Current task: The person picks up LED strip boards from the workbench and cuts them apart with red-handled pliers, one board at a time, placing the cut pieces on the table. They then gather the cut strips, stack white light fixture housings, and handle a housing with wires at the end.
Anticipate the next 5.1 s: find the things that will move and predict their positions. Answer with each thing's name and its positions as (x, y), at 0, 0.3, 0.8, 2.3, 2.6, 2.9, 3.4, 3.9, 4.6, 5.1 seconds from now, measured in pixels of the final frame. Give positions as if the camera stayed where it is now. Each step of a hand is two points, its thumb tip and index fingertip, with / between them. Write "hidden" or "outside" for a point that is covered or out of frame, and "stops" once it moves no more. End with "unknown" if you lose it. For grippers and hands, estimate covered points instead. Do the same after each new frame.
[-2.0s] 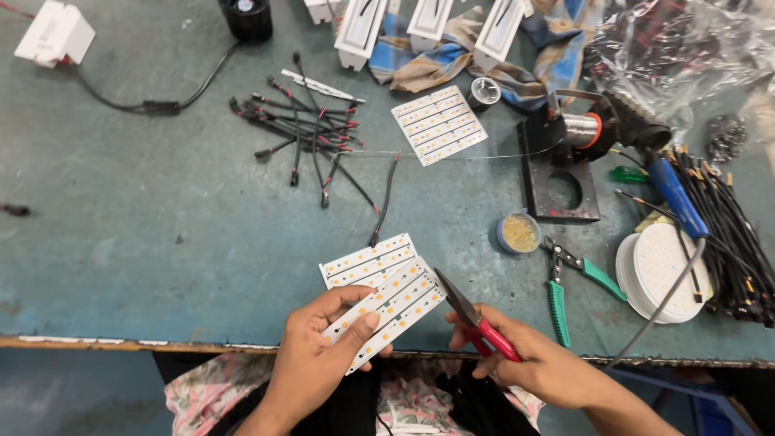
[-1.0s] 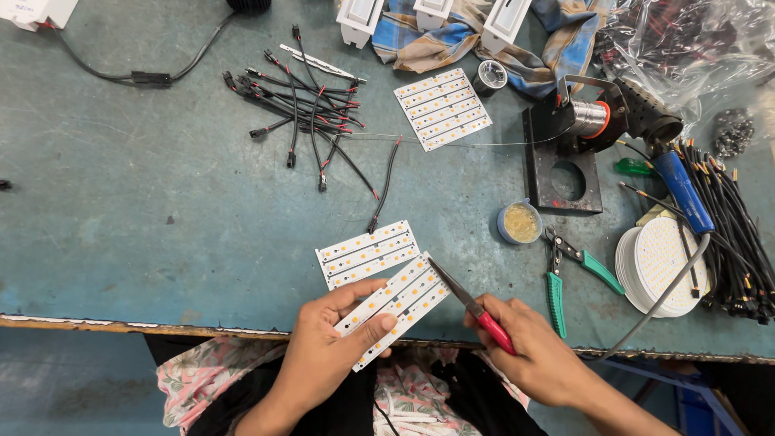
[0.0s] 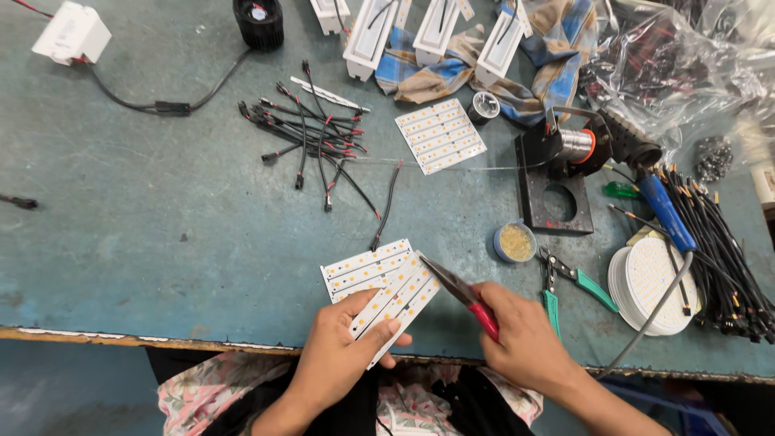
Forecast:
red-handled pliers: (472, 300) (472, 301) (468, 282) (465, 259) (450, 263) (421, 275) (403, 286) (407, 285) (406, 283) (426, 278)
white three-strip LED board: (395, 308) (394, 306) (385, 294) (322, 244) (312, 269) (305, 244) (316, 255) (327, 258) (328, 258) (332, 275)
left hand: (393, 322)/(403, 299) (392, 317)/(402, 299) (380, 306)/(390, 286) (338, 260)/(318, 238) (318, 262)/(325, 237) (309, 233)/(320, 206) (315, 255)/(300, 215) (328, 259)/(314, 220) (330, 262)/(318, 221) (262, 301)/(313, 234)
right hand: (491, 331)/(477, 296) (491, 334)/(477, 301) (487, 317)/(477, 288) (473, 310)/(437, 258) (459, 315)/(425, 266) (428, 325)/(397, 282) (409, 340)/(375, 276) (412, 332)/(384, 272) (410, 331)/(385, 279) (440, 315)/(414, 280)

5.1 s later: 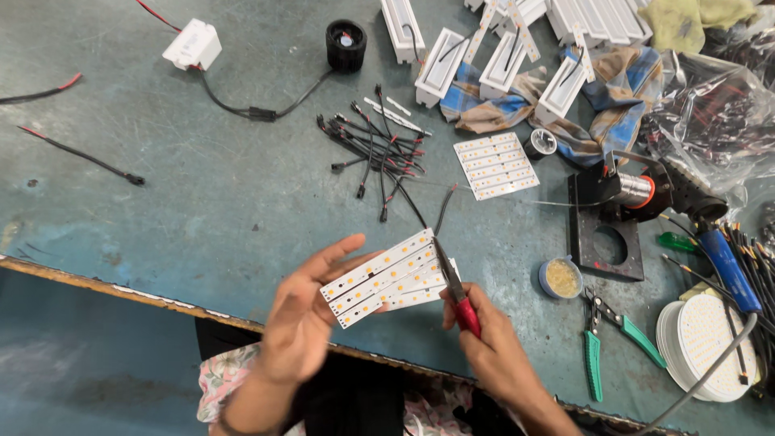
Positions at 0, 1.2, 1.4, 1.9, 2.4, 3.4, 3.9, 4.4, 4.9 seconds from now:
red-handled pliers: (459, 298) (466, 313) (467, 314) (471, 310) (468, 315) (472, 315) stops
white three-strip LED board: (380, 277) (396, 308) (397, 309) (398, 306) (395, 311) (397, 311) (398, 311) (400, 313) (399, 302)
left hand: (317, 290)/(366, 237) (396, 315)/(410, 286) (395, 314)/(409, 287) (404, 316)/(414, 300) (397, 318)/(406, 309) (397, 318)/(409, 305) (398, 318)/(409, 304) (404, 323)/(410, 312) (402, 315)/(410, 308)
right hand: (468, 337)/(447, 297) (489, 355)/(456, 315) (490, 357)/(457, 317) (489, 349)/(462, 315) (496, 356)/(456, 319) (491, 349)/(457, 317) (490, 349)/(458, 317) (492, 345)/(470, 325) (498, 346)/(471, 329)

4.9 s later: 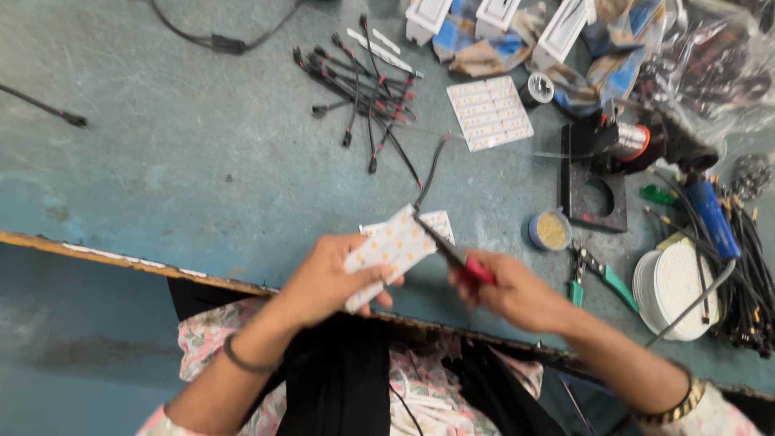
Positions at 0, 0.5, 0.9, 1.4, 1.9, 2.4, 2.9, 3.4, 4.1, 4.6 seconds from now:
red-handled pliers: (461, 262) (471, 210) (461, 199) (451, 219) (451, 234) (451, 230) (479, 200) (474, 209) (451, 77) (459, 67)
white three-strip LED board: (387, 256) (395, 206) (391, 207) (382, 210) (381, 223) (384, 228) (325, 209) (273, 202) (279, 210) (278, 213)
left hand: (391, 268)/(398, 262) (397, 221)/(401, 213) (396, 213)/(401, 209) (382, 216)/(389, 210) (382, 232)/(386, 230) (388, 235)/(393, 235) (327, 218)/(333, 212) (281, 208)/(278, 202) (285, 207)/(272, 175) (403, 258)/(394, 232)
right hand: (484, 296)/(458, 280) (492, 244)/(472, 229) (485, 218)/(471, 200) (469, 254)/(450, 244) (474, 273)/(444, 254) (471, 257)/(456, 254) (494, 221)/(481, 214) (488, 232)/(473, 225) (468, 101)/(481, 102) (478, 97)/(457, 81)

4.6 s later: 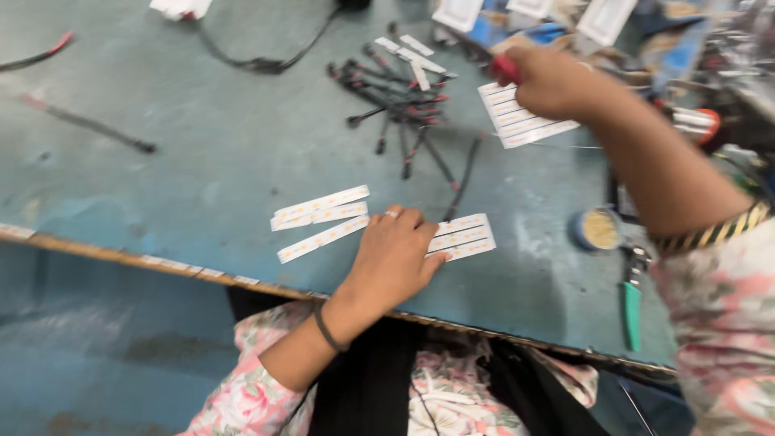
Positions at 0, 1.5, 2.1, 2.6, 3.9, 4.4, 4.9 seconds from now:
red-handled pliers: (494, 61) (530, 265) (528, 264) (524, 270) (526, 267) (525, 275) (528, 281)
white three-strip LED board: (453, 240) (451, 257) (450, 258) (454, 261) (453, 264) (453, 283) (453, 287)
left hand: (443, 259)/(433, 233) (439, 267)/(434, 238) (439, 267)/(433, 240) (443, 270)/(438, 243) (445, 275)/(437, 245) (456, 299)/(462, 292) (453, 302)/(460, 293)
right hand: (516, 90)/(493, 75) (554, 299)/(516, 273) (552, 307)/(516, 281) (544, 314)/(505, 280) (550, 301)/(525, 272) (548, 303)/(526, 269) (547, 307)/(526, 280)

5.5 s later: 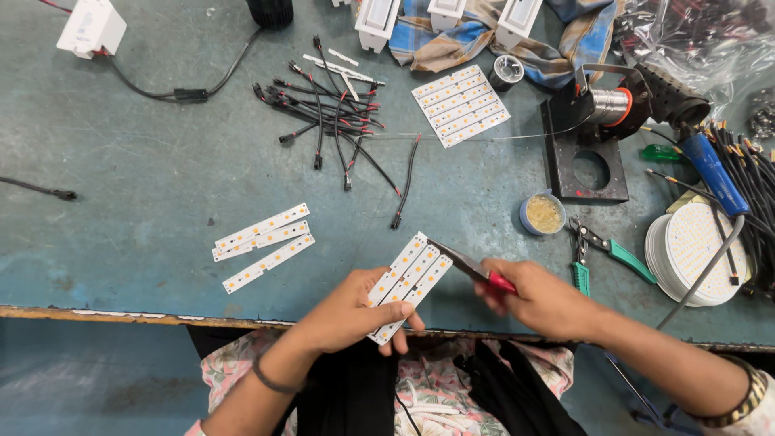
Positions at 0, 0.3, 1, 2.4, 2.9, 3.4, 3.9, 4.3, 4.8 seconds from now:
red-handled pliers: (482, 275) (476, 246) (466, 249) (432, 273) (427, 254) (412, 262) (415, 261) (433, 259) (458, 276)
white three-strip LED board: (406, 287) (408, 274) (392, 273) (343, 201) (347, 195) (359, 207) (357, 209) (373, 226) (372, 290)
left hand: (411, 305)/(420, 295) (415, 286)/(421, 278) (400, 286)/(406, 279) (358, 209)/(336, 160) (330, 189)/(286, 159) (339, 202)/(301, 174) (337, 202)/(299, 176) (335, 260)/(313, 201) (379, 292)/(392, 292)
right hand: (499, 300)/(485, 293) (496, 266)/(484, 259) (489, 264)/(472, 256) (445, 320)/(409, 271) (425, 305)/(403, 249) (414, 310)/(390, 258) (412, 307)/(391, 261) (433, 300)/(414, 264) (480, 297)/(455, 269)

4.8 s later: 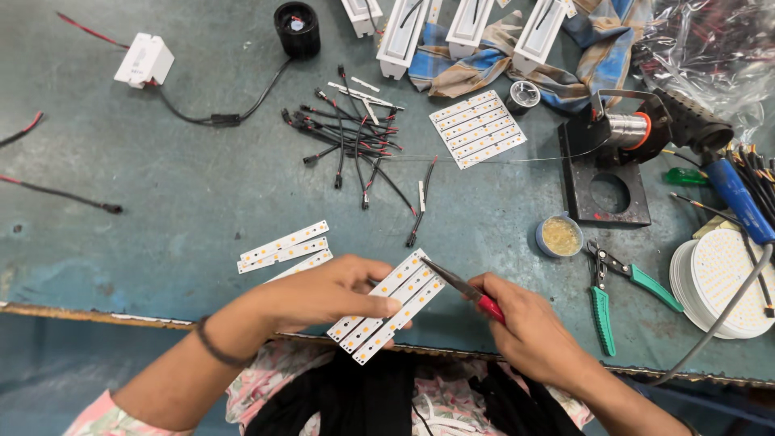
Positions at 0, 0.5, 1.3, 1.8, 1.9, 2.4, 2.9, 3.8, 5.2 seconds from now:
red-handled pliers: (473, 296) (473, 301) (475, 307) (475, 306) (474, 306) (474, 306) (464, 272) (472, 292) (479, 313)
white three-strip LED board: (387, 306) (392, 314) (391, 316) (392, 319) (392, 320) (390, 321) (390, 303) (388, 320) (397, 319)
left hand: (394, 309)/(407, 309) (400, 314)/(422, 298) (400, 315)/(419, 301) (412, 328)/(414, 320) (408, 328)/(414, 322) (405, 329)/(415, 322) (409, 307)/(414, 299) (409, 326)/(417, 317) (416, 327)/(423, 322)
right hand: (495, 319)/(471, 289) (499, 332)/(467, 308) (499, 338)/(464, 310) (494, 327)/(471, 305) (496, 329)/(471, 309) (497, 332)/(473, 319) (490, 284)/(474, 263) (499, 311)/(480, 299) (505, 354)/(466, 329)

